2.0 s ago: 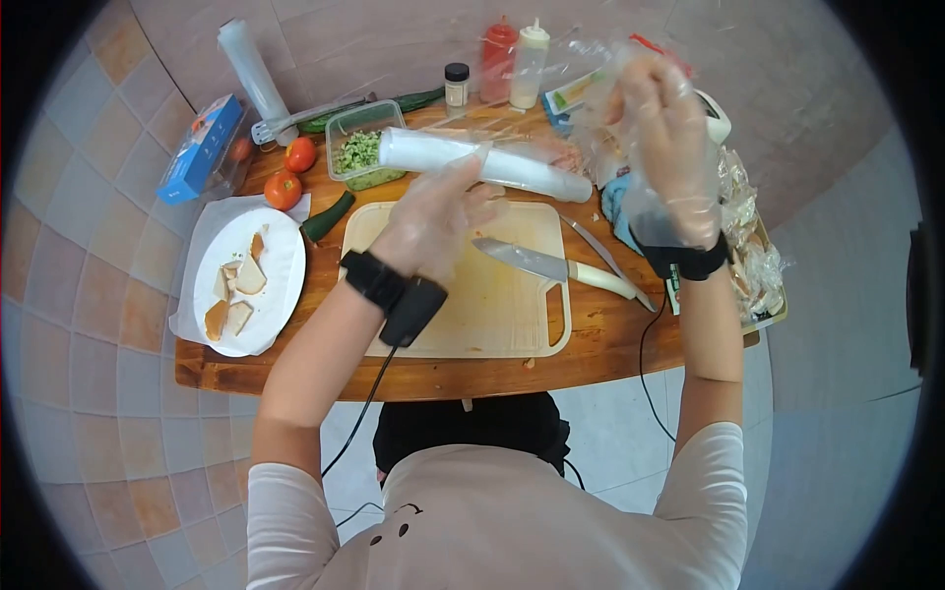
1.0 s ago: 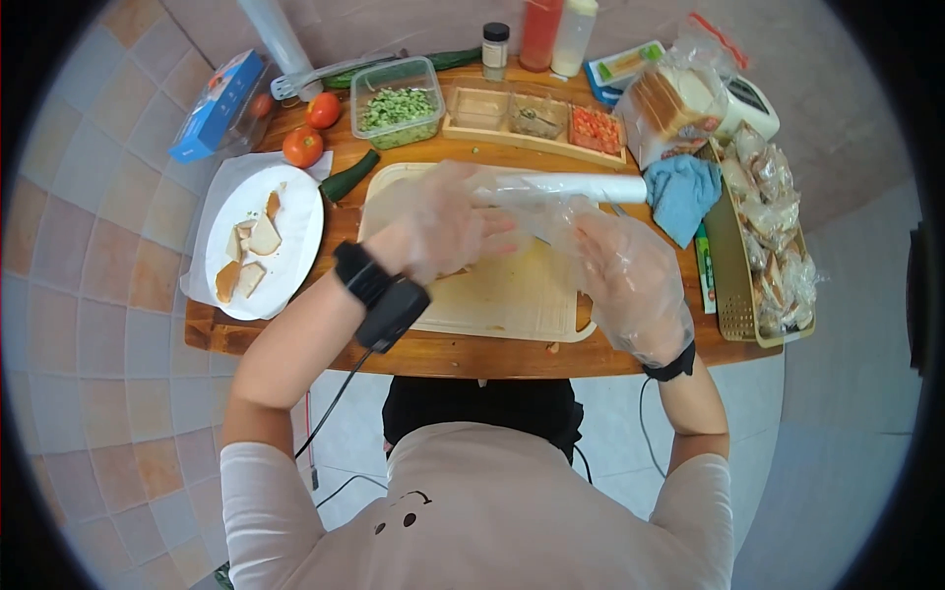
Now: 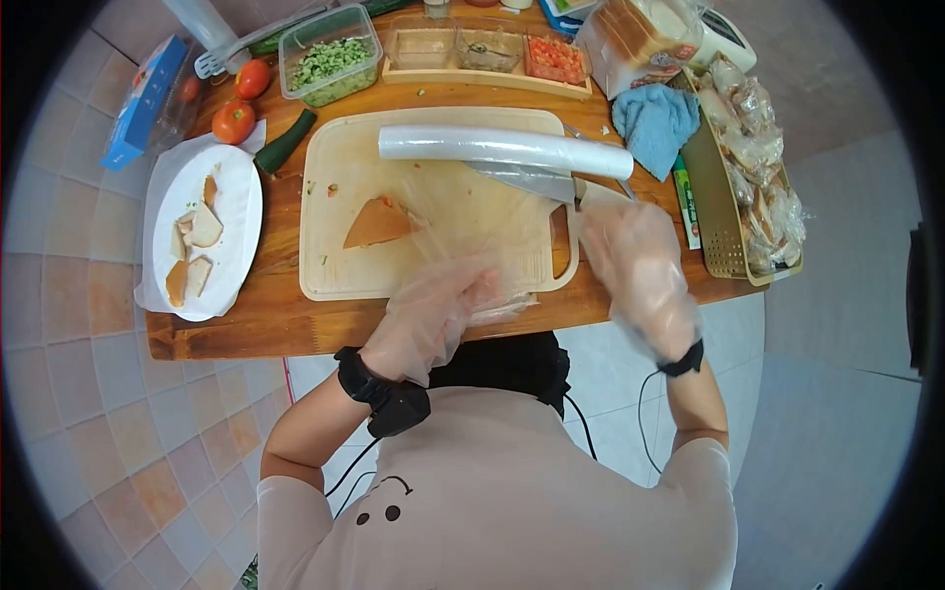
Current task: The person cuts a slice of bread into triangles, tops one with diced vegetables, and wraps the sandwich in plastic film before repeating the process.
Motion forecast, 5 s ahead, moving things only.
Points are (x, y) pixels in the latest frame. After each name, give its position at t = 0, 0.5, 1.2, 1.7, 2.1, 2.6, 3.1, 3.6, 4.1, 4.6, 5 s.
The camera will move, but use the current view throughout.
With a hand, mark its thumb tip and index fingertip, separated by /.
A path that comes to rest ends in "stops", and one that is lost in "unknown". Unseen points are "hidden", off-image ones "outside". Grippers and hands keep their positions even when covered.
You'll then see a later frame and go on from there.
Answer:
roll of plastic wrap: (506, 147) (506, 147) (506, 147) (506, 147) (506, 147) (506, 147) (506, 147) (503, 179) (512, 171) (529, 147) (535, 154)
kitchen knife with white handle: (564, 186) (566, 208) (658, 237) (543, 248) (537, 245) (555, 248) (548, 114) (580, 125) stops
sheet of clear plastic film: (480, 229) (470, 223) (481, 220) (475, 222) (478, 225) (481, 247) (482, 249) (480, 237) (493, 239) (485, 223) (492, 249)
left hand: (469, 276)/(482, 257) (480, 264)/(490, 253) (501, 274)/(505, 280) (493, 276)/(481, 316) (488, 268)/(491, 288) (480, 288)/(483, 310) (475, 291)/(483, 308) (475, 277)/(471, 251) (485, 272)/(493, 248) (475, 249)/(486, 259) (476, 247)/(488, 239)
right hand: (583, 239)/(586, 221) (594, 222)/(594, 205) (671, 277)/(670, 253) (587, 268)/(608, 260) (599, 261)/(607, 261) (593, 262)/(616, 262) (574, 134)/(580, 125) (508, 201)/(522, 176) (517, 200)/(512, 156) (524, 172)/(517, 135) (470, 185)/(439, 132)

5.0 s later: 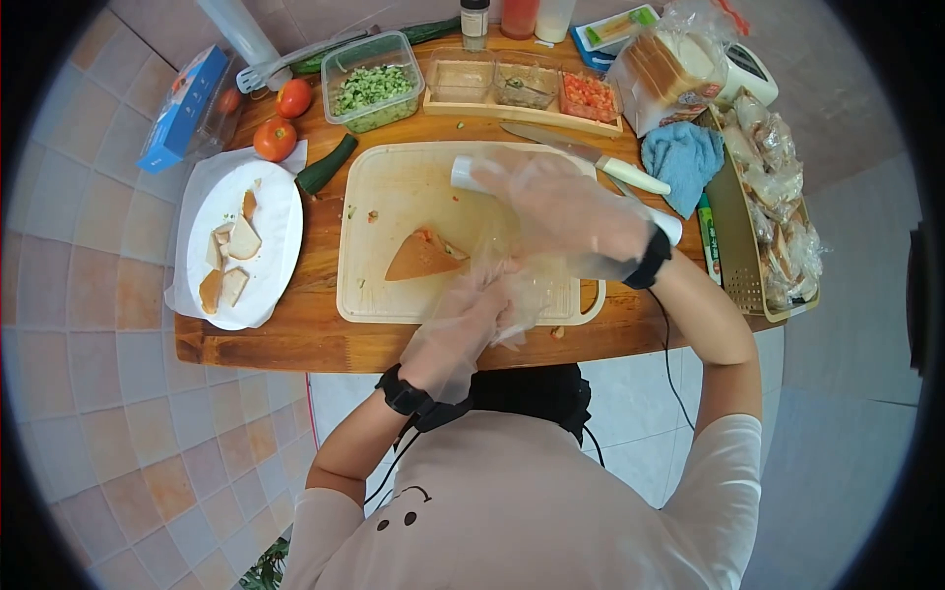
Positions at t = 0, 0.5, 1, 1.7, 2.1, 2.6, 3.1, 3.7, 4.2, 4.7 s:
roll of plastic wrap: (569, 193) (577, 169) (574, 162) stops
sheet of clear plastic film: (524, 283) (579, 354) (485, 337) (490, 307) (502, 311) (525, 306) (528, 283) (530, 269) (488, 272) (488, 272)
brown crust bread triangle: (422, 257) (422, 257) (422, 257) (422, 257) (422, 257) (422, 257) (422, 257) (422, 257) (422, 257) (436, 293)
left hand: (510, 281)/(520, 273) (581, 375)/(590, 370) (443, 292)/(466, 260) (424, 320)/(441, 308) (480, 342)/(486, 309) (467, 331)/(468, 322) (472, 305)/(465, 301) (527, 347)/(525, 308) (438, 334)/(440, 315) (427, 327)/(420, 299)
right hand: (506, 221)/(479, 169) (510, 162)/(479, 139) (542, 187)/(542, 118) (547, 255)/(544, 262) (580, 258)/(557, 265) (604, 242)/(585, 254) (598, 221)/(585, 220) (591, 229)/(612, 187) (551, 310)/(548, 264) (482, 282)/(467, 266)

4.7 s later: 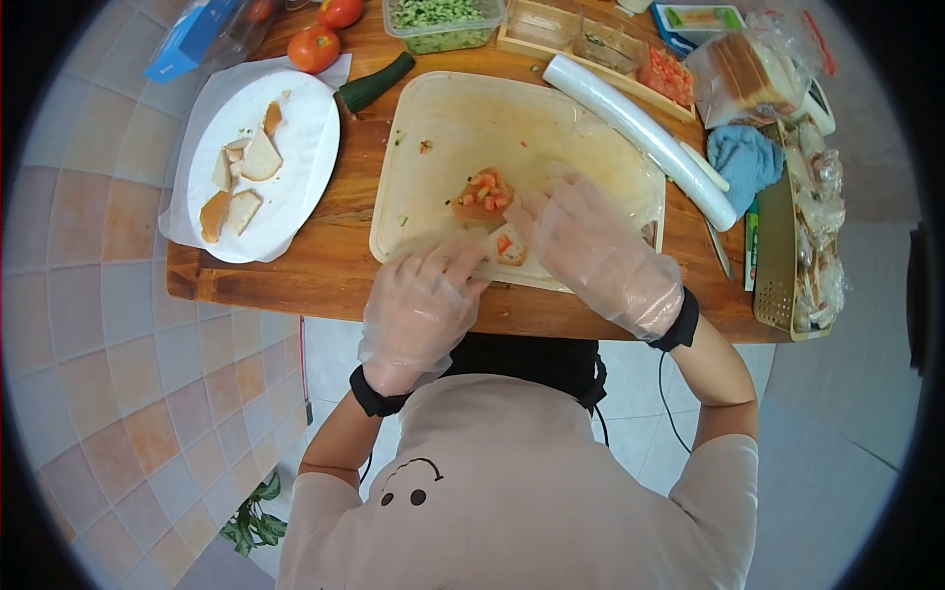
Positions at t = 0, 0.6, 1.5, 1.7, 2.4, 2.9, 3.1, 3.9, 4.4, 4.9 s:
bread triangle topped with diced vegetables: (483, 196) (483, 196) (483, 196) (483, 196) (483, 196) (483, 196) (485, 198) (487, 205) (615, 168) (604, 232)
brown crust bread triangle: (505, 246) (503, 253) (502, 267) (490, 239) (488, 190) (487, 194) (485, 195) (490, 216) (620, 185) (616, 238)
left hand: (477, 282)/(478, 249) (477, 288)/(474, 254) (455, 284)/(464, 273) (444, 253)/(449, 245) (445, 197)/(428, 191) (468, 194)/(442, 193) (469, 188)/(447, 182) (484, 238)/(478, 206) (538, 183)/(518, 110) (569, 167)/(563, 154)
right hand: (551, 242)/(538, 222) (563, 250)/(533, 221) (552, 271)/(531, 255) (538, 240)/(529, 223) (518, 162)/(516, 174) (506, 181)/(510, 178) (501, 182)/(505, 169) (503, 221)/(494, 197) (651, 201)/(647, 152) (636, 239)/(628, 222)

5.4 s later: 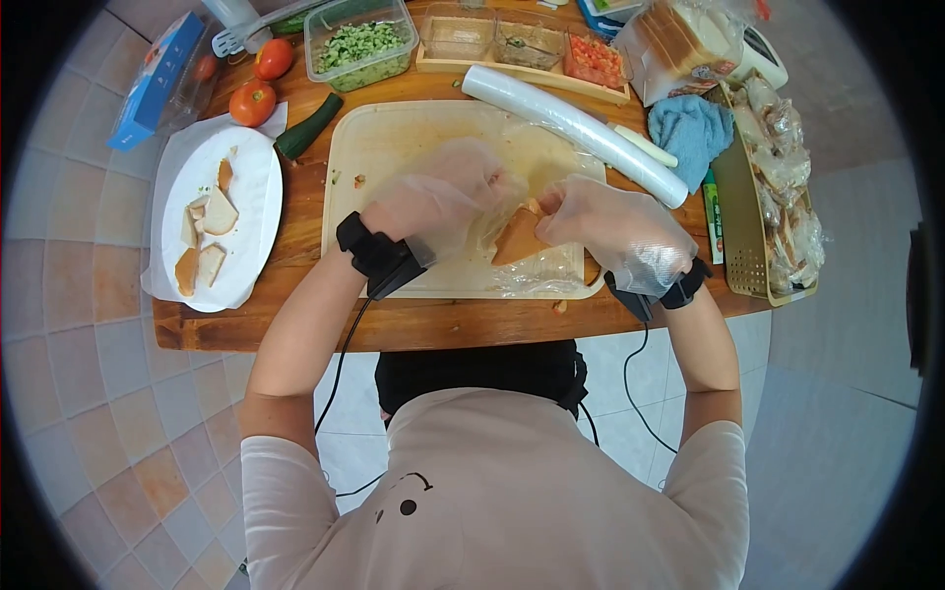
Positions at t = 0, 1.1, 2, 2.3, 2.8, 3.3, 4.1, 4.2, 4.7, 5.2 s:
sheet of clear plastic film: (534, 254) (541, 260) (546, 231) (527, 221) (523, 219) (548, 215) (562, 213) (559, 211) (511, 216) (509, 222)
bread triangle topped with diced vegetables: (521, 233) (536, 228) (540, 231) (520, 229) (519, 226) (542, 223) (542, 225) (541, 225) (512, 218) (511, 226)
brown crust bread triangle: (520, 237) (532, 237) (539, 234) (520, 232) (519, 227) (542, 223) (542, 225) (541, 225) hidden hidden
left hand: (510, 190)/(483, 188) (522, 230)/(516, 215) (522, 214)/(506, 211) (519, 213)/(510, 190) (465, 215)/(477, 166) (498, 249)/(518, 206) (498, 247)/(515, 212) (499, 246)/(512, 220) (508, 236)/(507, 193) (421, 221)/(412, 161)
right hand: (553, 233)/(549, 222) (541, 227)/(547, 192) (548, 210)/(546, 196) (525, 191)/(531, 186) (523, 188)/(527, 182) (547, 184)/(542, 166) (571, 204)/(577, 206) (556, 203)/(561, 206) (527, 224)/(508, 190) (534, 245)/(511, 222)

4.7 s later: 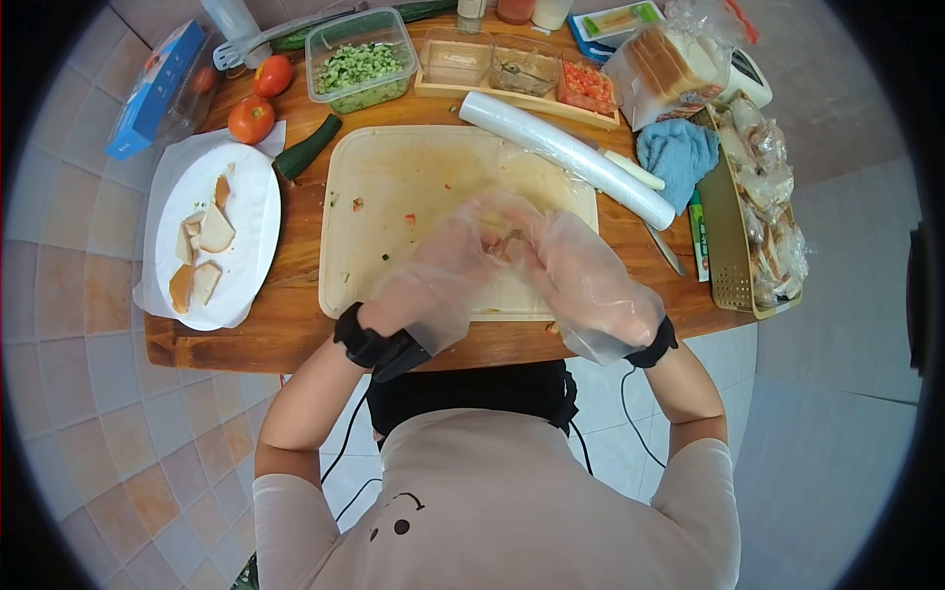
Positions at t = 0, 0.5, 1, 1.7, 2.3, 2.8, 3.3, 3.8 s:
sheet of clear plastic film: (509, 242) (509, 248) (503, 258) (492, 293) (486, 308) (484, 320) (500, 340) (494, 345)
bread triangle topped with diced vegetables: (508, 243) (507, 251) (495, 267) (482, 293) (480, 307) (481, 320) (497, 337) (491, 342)
brown crust bread triangle: hidden hidden hidden (476, 305) hidden hidden (497, 333) hidden
left hand: (503, 261)/(502, 218) (422, 246)/(412, 186) (528, 306)/(506, 247) (502, 327)/(485, 276) (513, 339)/(504, 292) (513, 357)/(509, 301) (496, 358)/(431, 258) (472, 357)/(477, 305)
right hand: (524, 250)/(505, 216) (529, 269)/(507, 247) (512, 308)/(496, 267) (510, 318)/(497, 290) (498, 310)/(489, 285) (499, 320)/(502, 281) (479, 288)/(487, 302) (485, 292)/(472, 310)

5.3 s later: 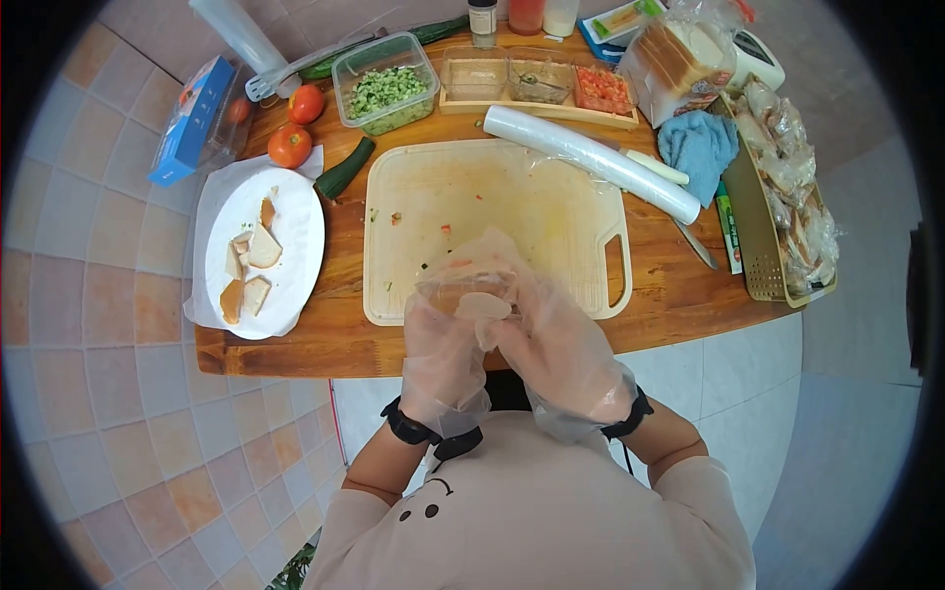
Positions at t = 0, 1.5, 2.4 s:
sheet of clear plastic film: (475, 291) (494, 283) (752, 270)
bread triangle topped with diced vegetables: (475, 289) (493, 283) (753, 269)
left hand: (487, 306)/(472, 256) (456, 273)/(491, 238) (634, 301)/(611, 255)
right hand: (489, 334)/(495, 262) (522, 315)/(499, 260) (787, 275)/(747, 242)

